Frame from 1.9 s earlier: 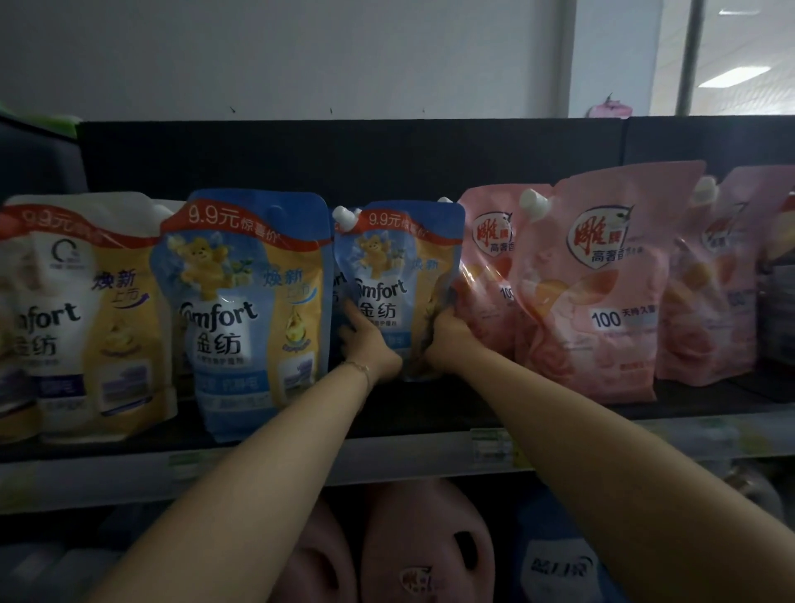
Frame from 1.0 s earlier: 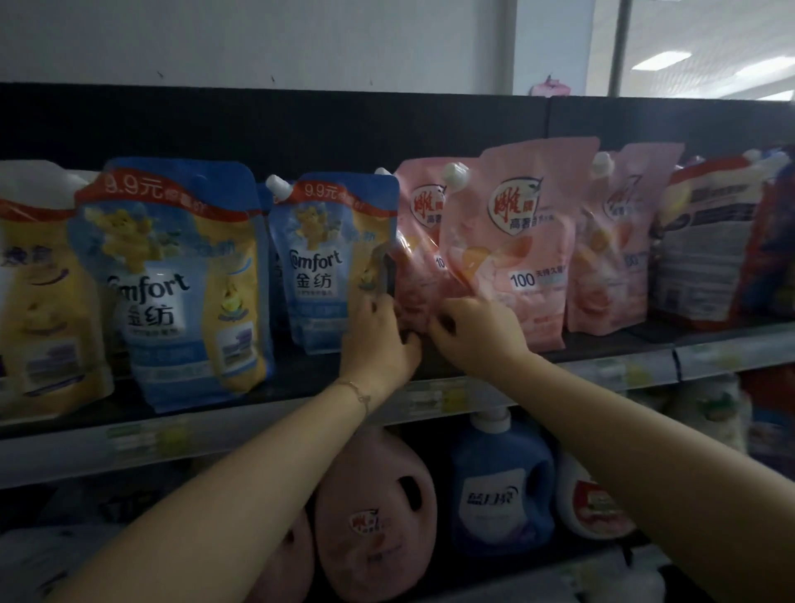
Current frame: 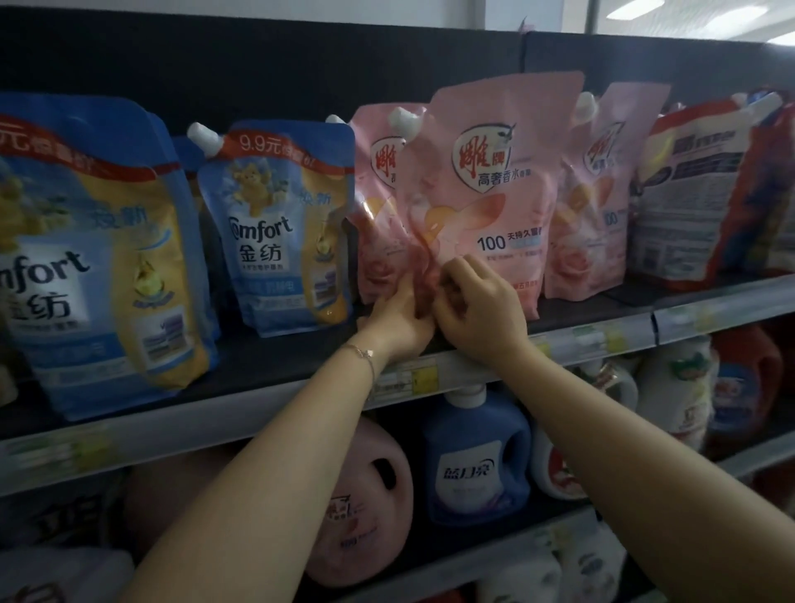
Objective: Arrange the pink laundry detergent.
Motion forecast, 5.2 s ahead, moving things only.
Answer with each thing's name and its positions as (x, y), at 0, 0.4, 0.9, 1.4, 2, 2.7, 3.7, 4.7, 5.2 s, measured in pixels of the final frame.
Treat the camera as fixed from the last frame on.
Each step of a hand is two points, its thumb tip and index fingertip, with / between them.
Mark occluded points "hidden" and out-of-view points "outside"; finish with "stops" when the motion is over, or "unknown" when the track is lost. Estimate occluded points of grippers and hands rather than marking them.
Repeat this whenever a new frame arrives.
pink detergent pouch: (487, 201) (493, 199) (449, 201) (415, 200) (420, 202) (446, 196) (425, 195) (432, 199) (459, 193)
pink detergent pouch: hidden hidden (530, 188) (530, 188) (530, 188) (530, 188) (534, 192) (597, 175) (651, 166)
left hand: (449, 311)/(430, 274) (446, 306)/(432, 310) (470, 304)/(390, 268) (439, 295)/(374, 259) (455, 299)/(377, 262) (458, 252)/(452, 230) (497, 285)/(498, 246) (489, 301)/(464, 206) (514, 224)/(483, 235)
right hand: (441, 291)/(449, 287) (489, 251)/(519, 237) (465, 259)/(487, 259) (424, 276)/(458, 228) (448, 248)/(457, 247) (519, 266)/(522, 270) (510, 255)/(517, 240) (566, 222)/(591, 242) (605, 206)/(643, 231)

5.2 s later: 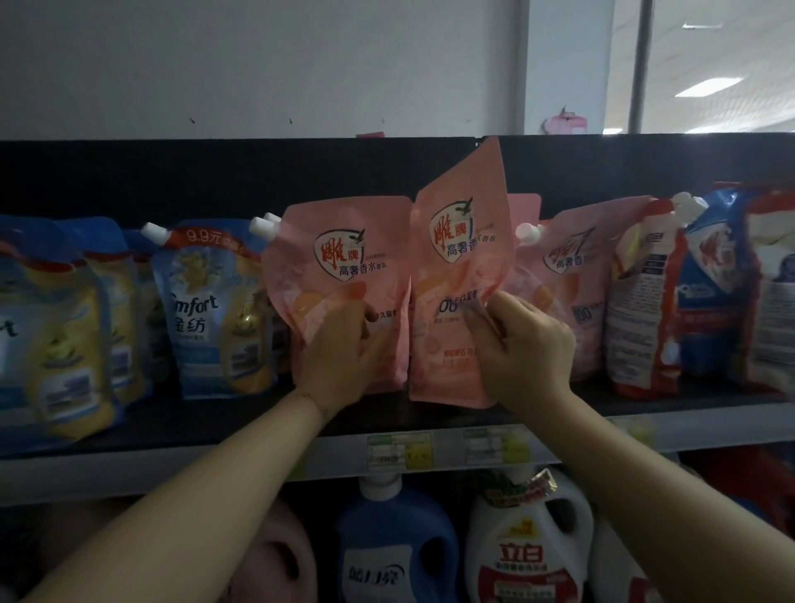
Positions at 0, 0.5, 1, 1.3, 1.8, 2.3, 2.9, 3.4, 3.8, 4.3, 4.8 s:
pink detergent pouch: (457, 280) (490, 272) (423, 245) (367, 278) (361, 299) (349, 302) (352, 300) (359, 302) (357, 300) (344, 291) (343, 304)
left hand: (394, 317)/(381, 323) (444, 290)/(476, 322) (348, 267)/(393, 275) (280, 290)/(298, 283) (283, 311)/(286, 313) (269, 306)/(283, 323) (259, 295)/(284, 316) (264, 296)/(296, 305) (261, 304)/(292, 319) (389, 330)/(385, 316) (490, 374)/(496, 352)
right hand: (472, 306)/(500, 337) (502, 300)/(533, 341) (459, 306)/(488, 328) (395, 326)/(417, 326) (376, 384)/(403, 334) (362, 357)/(391, 336) (345, 324)/(379, 312) (354, 327)/(376, 320) (346, 322)/(377, 321) (433, 312)/(437, 342) (529, 320)/(580, 347)

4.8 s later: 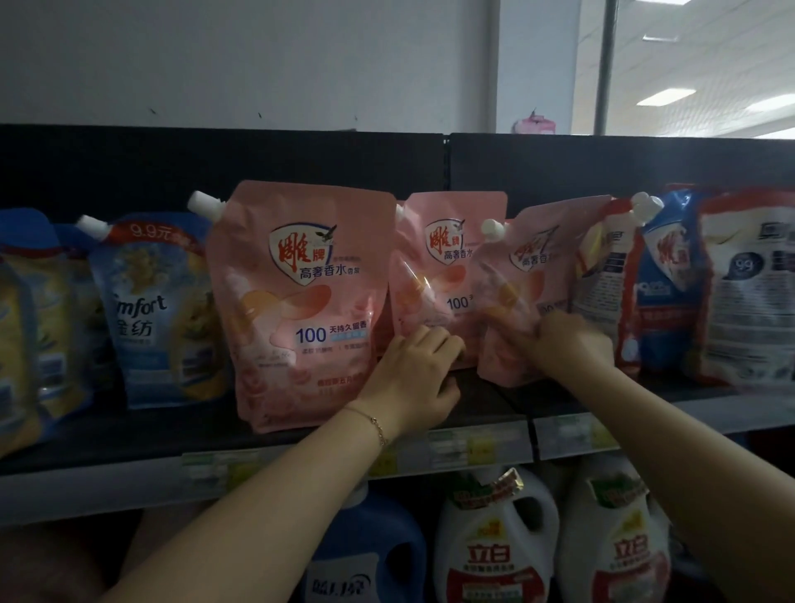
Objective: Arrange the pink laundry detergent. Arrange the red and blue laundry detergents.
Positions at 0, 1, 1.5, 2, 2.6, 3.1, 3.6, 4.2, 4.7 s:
pink detergent pouch: (532, 286) (452, 289) (453, 287) (453, 285) (441, 285) stops
left hand: (455, 374)/(462, 352) (458, 358)/(399, 325) (465, 347)/(389, 308) (466, 296)/(392, 303) (424, 287)/(357, 295) (453, 331)/(404, 303) (494, 346)/(485, 323) (559, 369)/(547, 335) (653, 355)/(579, 322)
right hand: (495, 319)/(545, 346) (460, 312)/(481, 315) (474, 313)/(500, 307) (466, 313)/(471, 314) (450, 314)/(465, 309) (463, 310)/(491, 307) (541, 330)/(549, 331) (628, 360)/(640, 365) (659, 347)/(687, 353)

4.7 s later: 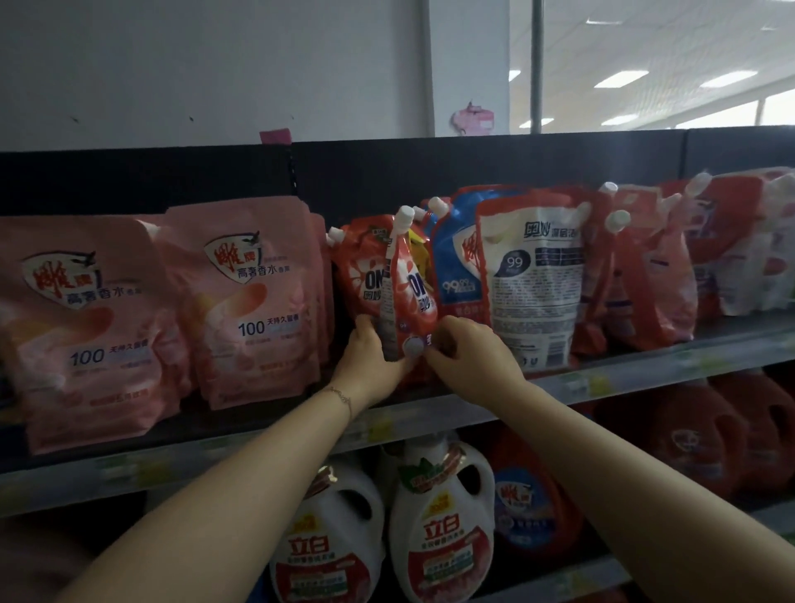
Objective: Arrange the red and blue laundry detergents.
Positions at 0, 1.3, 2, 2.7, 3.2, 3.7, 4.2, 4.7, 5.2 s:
red OMO detergent pouch with purple band: (407, 288) (383, 281) (380, 289) (376, 290) (383, 290) stops
red OMO detergent pouch with blue band: (532, 283) (532, 283) (532, 283) (532, 283) (532, 283) (532, 283) (528, 269) (526, 276) (516, 276)
left hand: (427, 350)/(379, 322) (392, 354)/(355, 321) (394, 352)/(343, 329) (393, 362)/(332, 335) (393, 354)/(337, 328) (391, 347)/(383, 351) (506, 347)/(497, 324) (515, 316)/(518, 313) (471, 294)/(467, 301)
right hand: (421, 344)/(441, 348) (388, 331)/(414, 283) (367, 326)/(389, 302) (368, 329)/(392, 306) (375, 325)/(399, 305) (408, 332)/(426, 334) (493, 318)/(514, 336) (518, 317)/(555, 298) (465, 300)/(557, 280)

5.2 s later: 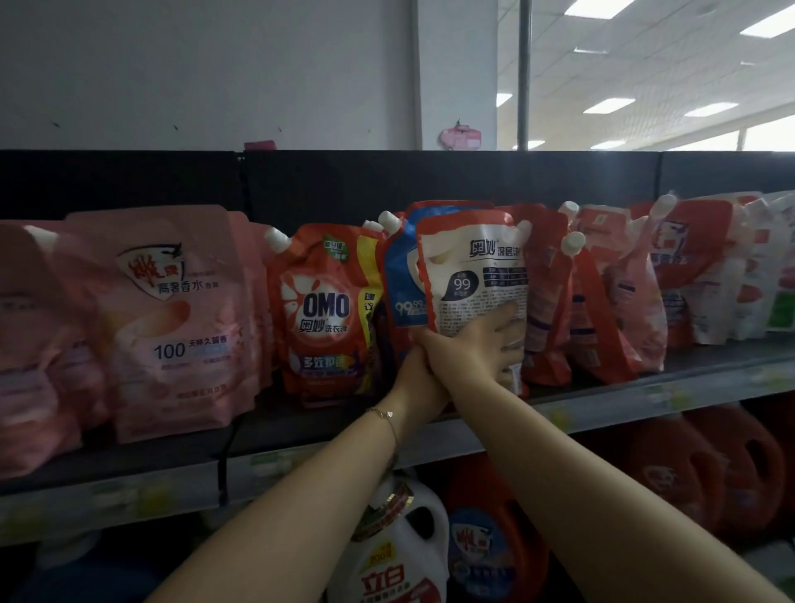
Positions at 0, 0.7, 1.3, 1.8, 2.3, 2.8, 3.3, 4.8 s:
red OMO detergent pouch with blue band: (475, 298) (464, 259) (333, 304) (316, 321) (329, 317) (323, 313) (309, 316) (310, 320)
blue detergent pouch with red trim: (402, 280) (410, 295) (434, 292) (434, 292) (434, 292) (434, 292) (434, 292) (441, 286)
left hand: (416, 318)/(417, 325) (434, 350)/(410, 311) (346, 342)/(312, 322) (334, 413)/(276, 332) (335, 397)/(287, 338) (337, 390)/(278, 332) (324, 393)/(261, 334) (452, 363)/(418, 351)
right hand: (412, 324)/(514, 304) (450, 278)/(457, 266) (350, 298)/(354, 305) (287, 379)/(356, 302) (322, 391)/(371, 301) (315, 384)/(367, 297) (332, 385)/(369, 345) (456, 361)/(469, 341)

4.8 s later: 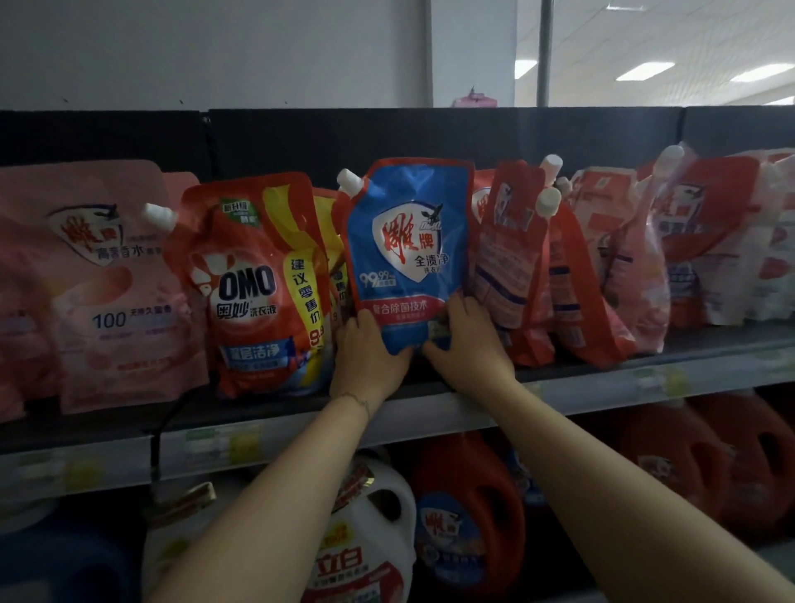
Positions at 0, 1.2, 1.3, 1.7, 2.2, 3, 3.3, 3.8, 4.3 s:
left hand: (420, 340)/(385, 326) (395, 346)/(397, 328) (393, 346)/(391, 328) (385, 341)/(383, 340) (386, 339)/(383, 328) (394, 348)/(373, 318) (388, 341)/(375, 322) stops
right hand: (424, 338)/(441, 316) (424, 333)/(450, 284) (422, 335)/(451, 294) (414, 348)/(413, 278) (421, 334)/(382, 275) (415, 331)/(359, 299) (385, 346)/(350, 307) (385, 342)/(351, 304) (400, 351)/(370, 304)

